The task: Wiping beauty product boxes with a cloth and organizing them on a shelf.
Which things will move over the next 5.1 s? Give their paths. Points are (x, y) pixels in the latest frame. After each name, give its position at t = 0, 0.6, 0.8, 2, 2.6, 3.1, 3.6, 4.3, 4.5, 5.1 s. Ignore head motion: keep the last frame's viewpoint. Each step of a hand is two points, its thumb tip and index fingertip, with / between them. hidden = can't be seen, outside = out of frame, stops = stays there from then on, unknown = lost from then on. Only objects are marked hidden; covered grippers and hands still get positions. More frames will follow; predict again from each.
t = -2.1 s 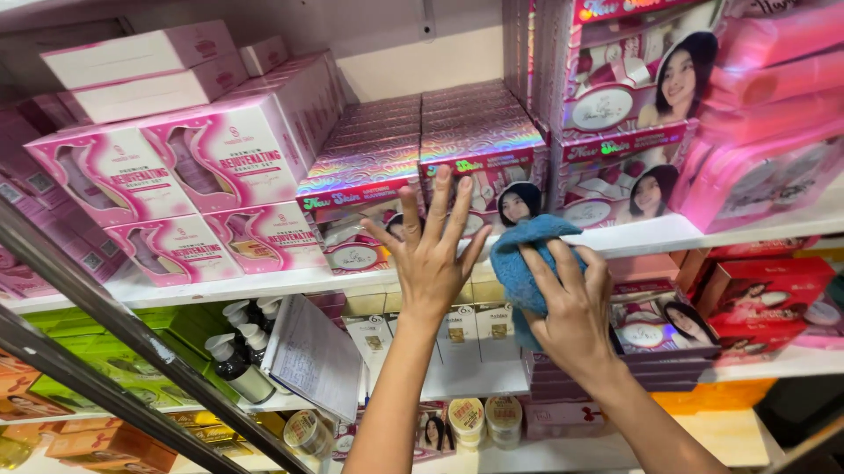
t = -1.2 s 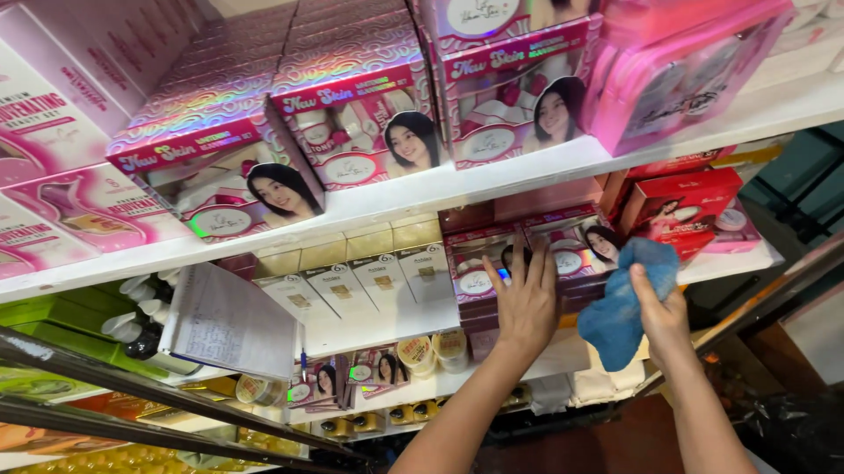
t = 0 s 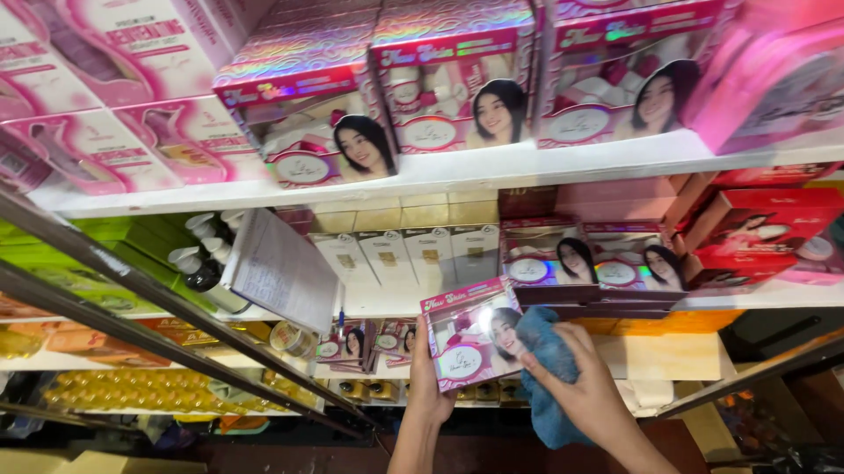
blue cloth: (551, 375) (415, 368) (434, 364) (464, 425) (429, 358) (475, 302) (489, 169) (490, 158) (556, 203) (567, 316)
pink New Skin box: (472, 333) (434, 355) (414, 369) (423, 366) (446, 361) (390, 269) (423, 103) (414, 98) (409, 88) (409, 88)
left hand: (420, 320)/(454, 313) (373, 350)/(401, 331) (373, 350)/(401, 346) (385, 347)/(410, 345) (391, 336)/(429, 330) (346, 265)/(337, 227) (465, 141)/(378, 57) (457, 132)/(393, 53) (457, 151)/(395, 85) (479, 243)/(466, 243)
right hand: (531, 358)/(539, 334) (376, 356)/(385, 322) (403, 349)/(418, 316) (477, 353)/(444, 362) (403, 383)/(406, 330) (454, 283)/(471, 243) (494, 130)/(527, 92) (464, 182)/(479, 130) (548, 182)/(584, 147) (568, 275)/(572, 260)

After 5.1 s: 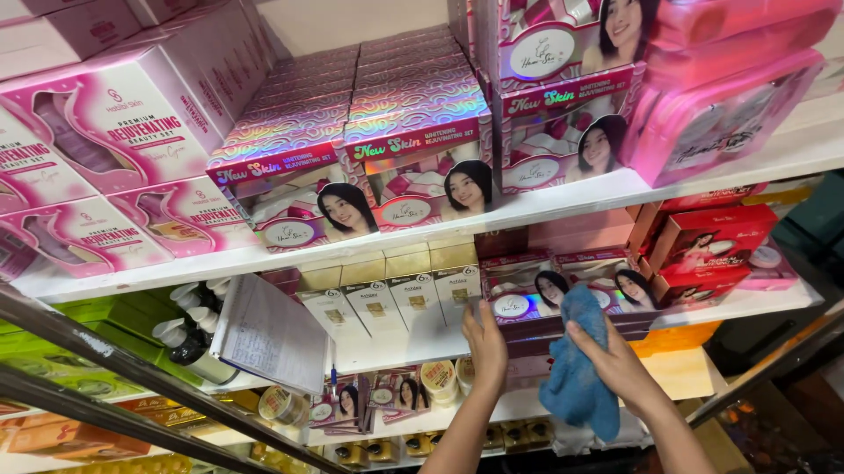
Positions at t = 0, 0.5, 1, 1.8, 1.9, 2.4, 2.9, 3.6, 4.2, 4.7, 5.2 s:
blue cloth: (580, 366) (577, 352) (585, 399) (458, 437) (457, 438) (443, 436) (534, 459) (518, 427) (512, 404) (424, 225) (352, 50)
pink New Skin box: (524, 290) (527, 294) (496, 356) (447, 448) (435, 445) (434, 433) (472, 425) (502, 426) (438, 405) (244, 295) (249, 53)
left hand: (482, 303)/(468, 303) (503, 307)/(479, 296) (471, 376)/(472, 355) (405, 449)/(434, 434) (397, 448)/(429, 437) (405, 428)/(430, 428) (443, 423)/(462, 424) (470, 425)/(484, 428) (389, 403)/(408, 389) (271, 319)/(190, 217) (231, 47)/outside
right hand: (573, 325)/(574, 309) (581, 315)/(568, 309) (574, 369)/(561, 363) outside/(408, 432) (417, 449)/(411, 407) (423, 472)/(421, 435) (515, 405)/(494, 415) (491, 465)/(492, 427) (488, 400)/(492, 347) (408, 279)/(375, 148) (356, 83)/(345, 7)

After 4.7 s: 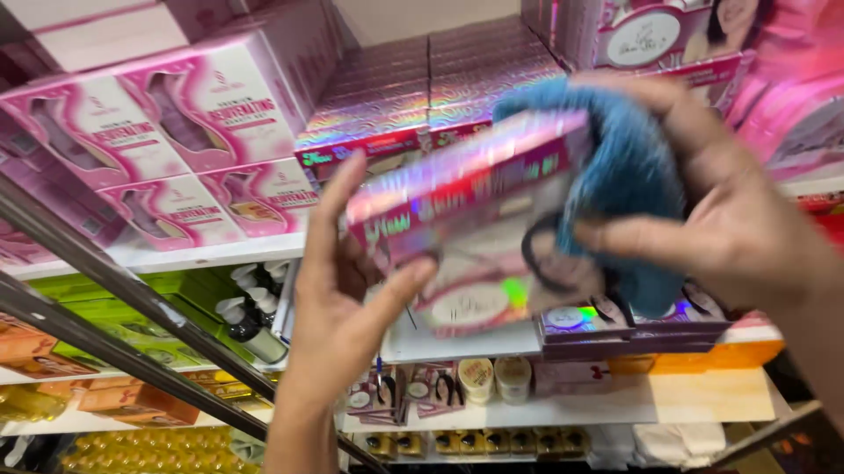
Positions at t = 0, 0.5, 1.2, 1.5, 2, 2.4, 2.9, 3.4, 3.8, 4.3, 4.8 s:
blue cloth: (620, 178) (499, 3) (509, 43) (509, 43) (509, 43) (509, 43) (543, 65) (681, 278) (786, 441) (765, 438) (751, 402)
pink New Skin box: (475, 224) (405, 2) outside outside outside outside (399, 3) hidden hidden hidden hidden
pink New Skin box: (584, 312) (584, 312) (584, 312) (584, 312) (584, 312) (584, 312) (584, 312) (584, 312) (584, 312) (607, 325) (618, 344)
left hand: (430, 267)/(358, 157) outside outside (422, 45)/(385, 7) (431, 69)/(411, 33) (429, 72)/(416, 45) (445, 9)/(433, 10) (502, 212)/(510, 193) (562, 335)/(547, 326) (581, 328)/(546, 325) (590, 348)/(558, 337)
right hand: (589, 237)/(580, 89) (495, 40)/outside outside outside (441, 2)/outside (432, 14)/outside (529, 48)/(540, 32) unknown

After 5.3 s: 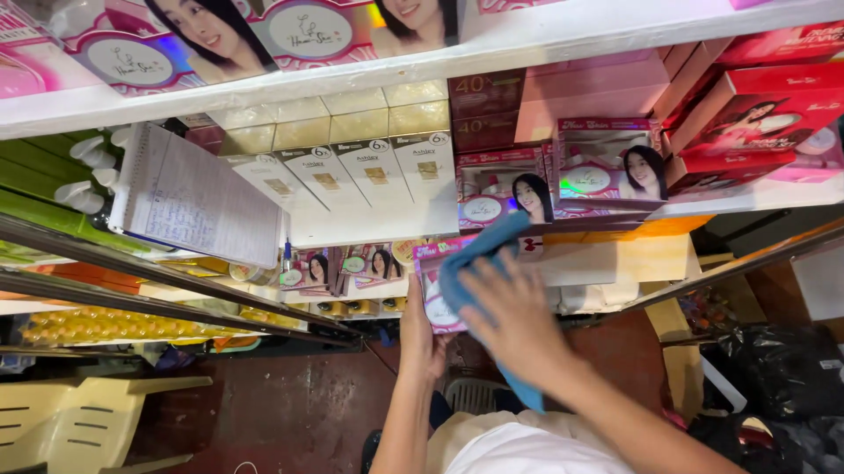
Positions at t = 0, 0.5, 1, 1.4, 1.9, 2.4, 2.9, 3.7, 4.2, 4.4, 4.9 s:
blue cloth: (488, 283) (450, 297) (468, 303) (480, 321) (453, 313) (421, 300) (414, 236) outside outside outside outside
pink New Skin box: (459, 283) (435, 307) (422, 311) (424, 296) (402, 293) (402, 307) (283, 217) outside outside outside outside
left hand: (415, 279)/(438, 277) (396, 300)/(421, 302) (390, 303)/(406, 304) (395, 300)/(409, 295) (368, 285)/(388, 288) (368, 296)/(387, 295) (228, 219)/(250, 200) outside outside outside outside
right hand: (470, 307)/(469, 269) (414, 304)/(421, 265) (455, 272)/(464, 260) (460, 298)/(431, 300) (438, 319)/(442, 292) (400, 264)/(416, 237) (369, 240)/(389, 155) outside outside outside outside

